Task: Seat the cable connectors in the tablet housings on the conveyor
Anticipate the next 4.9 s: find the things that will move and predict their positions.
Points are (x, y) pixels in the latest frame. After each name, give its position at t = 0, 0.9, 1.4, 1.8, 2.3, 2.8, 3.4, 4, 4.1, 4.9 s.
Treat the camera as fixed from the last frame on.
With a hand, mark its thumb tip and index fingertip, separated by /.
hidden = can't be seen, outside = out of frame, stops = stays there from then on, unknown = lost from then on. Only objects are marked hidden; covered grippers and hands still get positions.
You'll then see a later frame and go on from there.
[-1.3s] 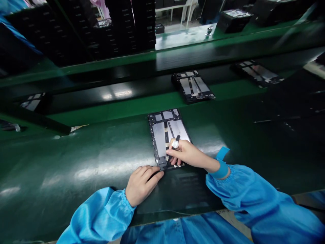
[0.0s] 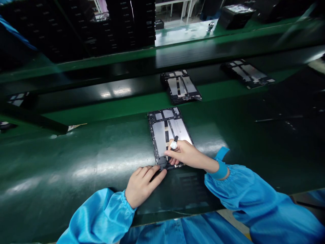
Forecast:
black tweezers with white label: (173, 147) (187, 151) (187, 151) (187, 150) (190, 141) (166, 120) (156, 103) (171, 95) (167, 94) (200, 151)
open black tablet housing: (170, 138) (170, 138) (170, 138) (170, 138) (165, 139) (123, 125) (120, 128) (100, 91) (93, 95) (93, 95)
open black tablet housing: (181, 86) (181, 86) (181, 86) (181, 86) (181, 86) (181, 86) (148, 85) (150, 87) (149, 87) (169, 137)
left hand: (157, 177)/(164, 170) (156, 174)/(165, 169) (157, 174)/(167, 167) (162, 173)/(171, 165) (166, 174)/(166, 167) (134, 146)/(134, 137) (122, 155)/(127, 149) (118, 109)/(118, 98) (132, 107)/(130, 96) (153, 163)/(150, 148)
right hand: (163, 153)/(168, 155) (177, 153)/(180, 157) (176, 153)/(180, 157) (177, 153)/(182, 158) (181, 139)/(184, 145) (162, 117)/(156, 114) (161, 104)/(155, 99) (164, 100)/(166, 91) (161, 99)/(163, 91) (191, 160)/(189, 143)

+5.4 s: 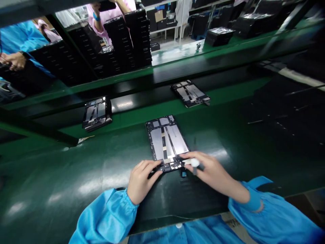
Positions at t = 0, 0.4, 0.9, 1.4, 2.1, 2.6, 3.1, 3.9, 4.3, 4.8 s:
black tweezers with white label: (195, 163) (173, 165) (173, 164) (172, 166) (174, 165) (183, 168) (186, 167) (188, 170) (185, 171) (192, 167)
left hand: (159, 171)/(160, 163) (162, 170)/(163, 166) (162, 172)/(163, 171) (158, 178)/(163, 171) stops
right hand: (187, 165)/(181, 158) (170, 166)/(164, 165) (171, 167)/(165, 166) (173, 169)/(163, 166) (172, 169)/(163, 163) (176, 167)/(167, 162) (174, 167)/(171, 167) (177, 170)/(172, 169) (175, 171)/(170, 170) (181, 166)/(178, 167)

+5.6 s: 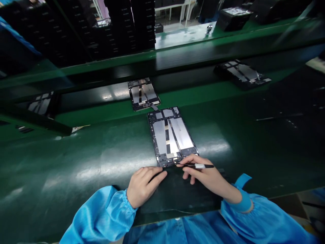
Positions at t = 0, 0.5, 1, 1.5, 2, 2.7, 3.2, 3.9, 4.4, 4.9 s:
black tweezers with white label: (196, 166) (195, 174) (199, 173) (194, 171) (188, 175) (175, 145) (173, 146) (174, 146) (185, 148) (185, 147)
left hand: (159, 178)/(166, 172) (161, 173)/(167, 166) (163, 175)/(166, 165) (171, 194)/(178, 189) (171, 194)/(181, 190) (157, 173)/(162, 167) (157, 173)/(161, 167) (156, 174)/(165, 167) (157, 173)/(165, 166) (157, 172)/(167, 164)
right hand: (181, 167)/(179, 166) (182, 177)/(182, 177) (186, 175)/(186, 177) (183, 175)/(186, 176) (178, 180)/(181, 180) (165, 154)/(170, 153) (163, 154)/(169, 154) (163, 155)/(169, 153) (175, 153)/(179, 154) (175, 152)/(179, 153)

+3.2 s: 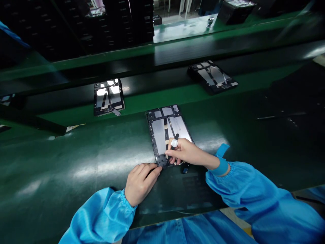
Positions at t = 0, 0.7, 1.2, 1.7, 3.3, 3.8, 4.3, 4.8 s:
black tweezers with white label: (173, 146) (173, 146) (185, 148) (185, 148) (190, 135) (187, 134) (194, 131) (214, 140)
open black tablet housing: (109, 96) (109, 96) (109, 96) (109, 96) (66, 102) (69, 100) (114, 113) (182, 132)
left hand: (157, 173)/(161, 168) (156, 175)/(165, 167) (156, 174)/(164, 166) (156, 172)/(166, 165) (78, 106)/(72, 107) (62, 109)/(68, 112) unknown
right hand: (163, 155)/(168, 154) (163, 155)/(168, 154) (175, 153)/(178, 154) (174, 153)/(179, 153) (183, 135)/(183, 138) (180, 133)/(180, 137) (189, 127)/(181, 126) (206, 135)/(200, 128)

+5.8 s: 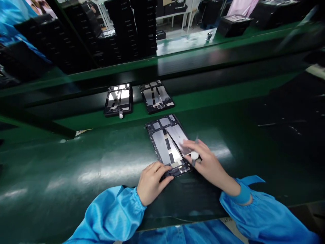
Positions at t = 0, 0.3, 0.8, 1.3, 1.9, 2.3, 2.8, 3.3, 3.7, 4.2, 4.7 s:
black tweezers with white label: (194, 155) (201, 147) (182, 171) (179, 169) (177, 170) (175, 172) (187, 172) (191, 178) (196, 172) (188, 182) (190, 183)
left hand: (172, 177)/(171, 169) (168, 173)/(170, 172) (165, 173)/(168, 172) (166, 173)/(167, 173) (166, 176)/(165, 176) (159, 185)/(166, 175) (160, 182)/(168, 174) (161, 183)/(168, 174) (160, 183)/(167, 174) (160, 184)/(166, 176) (168, 208)/(178, 204)
right hand: (188, 155)/(184, 146) (191, 148)/(192, 140) (172, 170)/(169, 167) (171, 171)/(167, 167) (174, 172)/(165, 168) (180, 175)/(164, 168) (179, 171)/(170, 165) (181, 177)/(176, 175) (187, 171)/(183, 171) (180, 183)/(173, 181) (180, 189)/(182, 190)

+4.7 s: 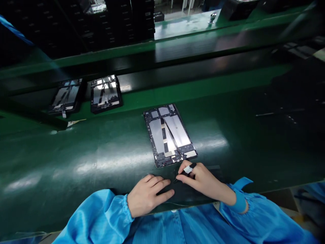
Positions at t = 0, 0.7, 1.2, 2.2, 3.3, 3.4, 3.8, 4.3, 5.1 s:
black tweezers with white label: (186, 171) (182, 146) (170, 143) (175, 141) (181, 144) (181, 144) (180, 144) (183, 142) (192, 134)
open black tablet housing: (169, 134) (169, 134) (169, 134) (169, 134) (169, 134) (169, 134) (169, 134) (169, 134) (154, 81)
left hand: (164, 195)/(174, 191) (160, 179)/(166, 173) (157, 173)/(161, 168) (156, 173)/(163, 165) (157, 171)/(165, 164) (157, 171)/(165, 164) (158, 170)/(165, 164) (162, 170)/(168, 163) (155, 99)/(156, 93)
right hand: (176, 177)/(178, 178) (172, 153)/(176, 154) (160, 152)/(166, 152) (166, 148)/(170, 149) (171, 151)/(176, 151) (170, 151)/(176, 151) (170, 151)/(175, 151) (172, 148)/(177, 148) (183, 134)/(183, 134)

